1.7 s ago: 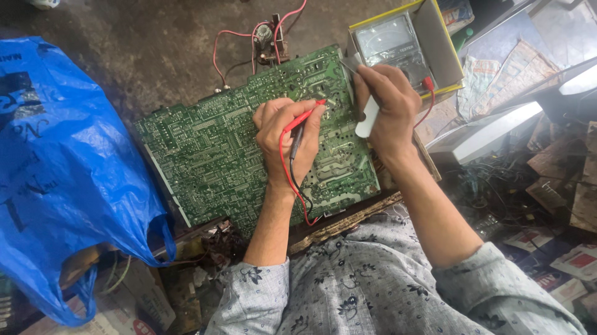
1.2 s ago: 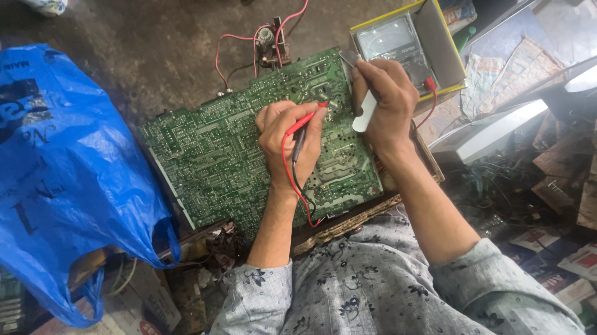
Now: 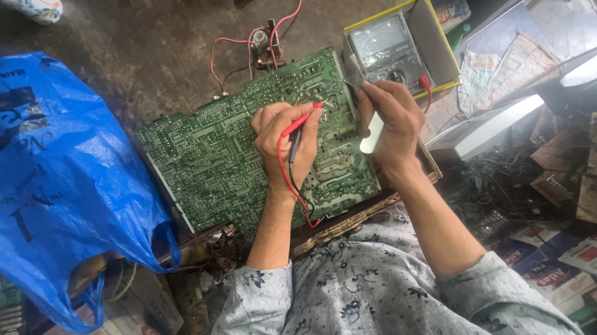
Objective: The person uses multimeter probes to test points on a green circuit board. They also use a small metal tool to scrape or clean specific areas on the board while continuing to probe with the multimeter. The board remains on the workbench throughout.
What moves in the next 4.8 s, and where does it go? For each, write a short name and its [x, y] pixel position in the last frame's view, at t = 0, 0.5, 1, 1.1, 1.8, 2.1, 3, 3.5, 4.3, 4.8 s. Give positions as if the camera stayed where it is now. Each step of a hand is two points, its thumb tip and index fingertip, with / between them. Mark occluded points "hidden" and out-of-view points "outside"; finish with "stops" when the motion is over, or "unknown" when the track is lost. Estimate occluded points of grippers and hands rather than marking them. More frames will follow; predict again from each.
flat metal scraper tool: [372, 128] [369, 124] [373, 132] [373, 132] [369, 126] [364, 118] [359, 113] [361, 116] [359, 110] [362, 117]
right hand: [363, 93]/[367, 83] [359, 90]/[363, 80] [362, 98]/[365, 88] [363, 100]/[366, 88] [360, 94]/[363, 82] [356, 85]/[360, 73] [351, 80]/[354, 67] stops

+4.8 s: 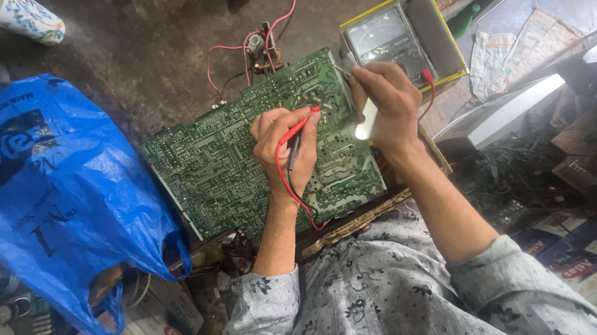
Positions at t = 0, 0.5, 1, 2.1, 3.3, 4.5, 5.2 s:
flat metal scraper tool: [367, 115] [365, 112] [358, 100] [377, 141] [373, 144] [372, 136] [367, 131]
right hand: [355, 83]/[356, 64] [354, 81]/[355, 65] [350, 72]/[352, 55] [365, 109]/[366, 95] [359, 111]/[362, 100] [359, 102]/[363, 93] [355, 99]/[360, 89]

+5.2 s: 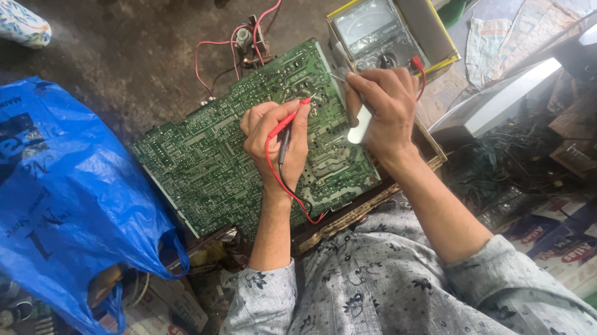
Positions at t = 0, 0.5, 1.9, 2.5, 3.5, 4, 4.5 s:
flat metal scraper tool: [360, 121] [357, 110] [353, 75] [462, 168] [408, 34] [384, 54] [384, 54]
right hand: [347, 89]/[351, 79] [343, 81]/[347, 68] [342, 41]/[343, 29] [437, 154]/[434, 145] [399, 64]/[396, 27] [424, 134]/[418, 125] [378, 134]/[368, 129]

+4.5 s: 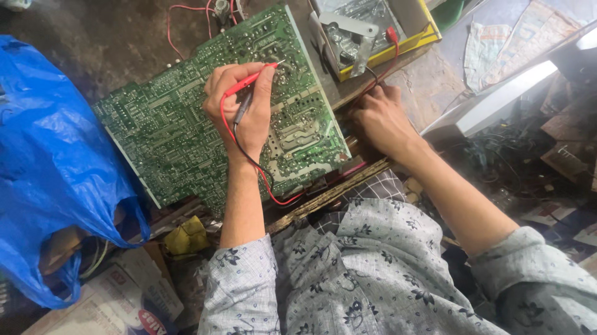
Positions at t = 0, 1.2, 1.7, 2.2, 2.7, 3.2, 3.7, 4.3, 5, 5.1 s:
red and black multimeter probes: [245, 87] [241, 87] [251, 81] [249, 82] [245, 83] [244, 82] [241, 84] [190, 131] [345, 198] [352, 199]
yellow toothbrush: hidden [368, 75] [323, 38] [310, 38] [325, 62] [311, 20] [340, 102] [404, 154] [369, 147] [369, 147]
left hand: [270, 69]/[260, 70] [263, 64]/[255, 64] [274, 62]/[264, 63] [273, 62]/[262, 61] [269, 64]/[260, 64] [266, 64]/[259, 64] [264, 67]/[255, 66] [174, 136]/[181, 130] [367, 198]/[360, 188] [373, 198]/[366, 189]
right hand: [359, 121]/[350, 116] [395, 113]/[379, 108] [354, 74]/[351, 51] [351, 84]/[329, 45] [363, 122]/[342, 74] [335, 76]/[328, 34] [368, 156]/[356, 116] [447, 163]/[431, 146] [369, 212]/[361, 186] [372, 208]/[365, 186]

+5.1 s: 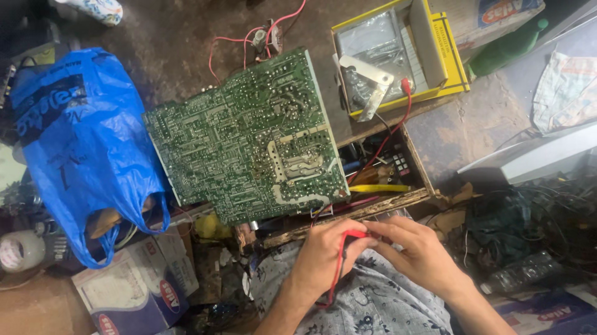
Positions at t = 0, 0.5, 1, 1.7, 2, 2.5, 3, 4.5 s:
red and black multimeter probes: [353, 235] [278, 240] [283, 243] [275, 246] [332, 263] [361, 265] [341, 247] [311, 239]
flat metal scraper tool: [372, 73] [372, 73] [376, 67] [409, 199] [355, 259] [372, 230] [399, 194] [394, 126]
left hand: [371, 241]/[367, 230] [287, 228]/[294, 231] [294, 232]/[301, 231] [290, 235]/[298, 231] [354, 262]/[354, 248] [377, 264]/[369, 258] [359, 247]/[363, 239] [328, 231]/[333, 232]
right hand: [373, 248]/[369, 225] [408, 189]/[403, 170] [397, 114]/[390, 98] [447, 183]/[446, 171] [383, 228]/[399, 188] [399, 192]/[397, 165] [422, 180]/[412, 181] [415, 141]/[418, 129]

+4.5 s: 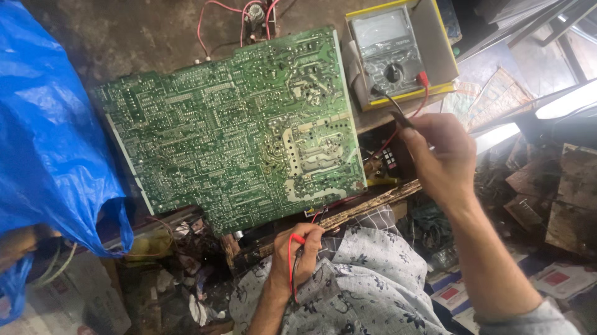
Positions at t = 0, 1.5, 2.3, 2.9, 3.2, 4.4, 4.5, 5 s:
green circuit board: [239, 132] [218, 139] stops
flat metal scraper tool: [401, 118] [345, 135] [344, 162] [345, 120] [346, 124] [341, 139] [340, 155] [340, 130]
right hand: [407, 135]/[410, 124] [366, 134]/[356, 128] [367, 156]/[353, 154] [364, 128]/[359, 111] [361, 130]/[355, 113] [361, 147]/[352, 129] [361, 161]/[349, 145] [361, 138]/[351, 122]

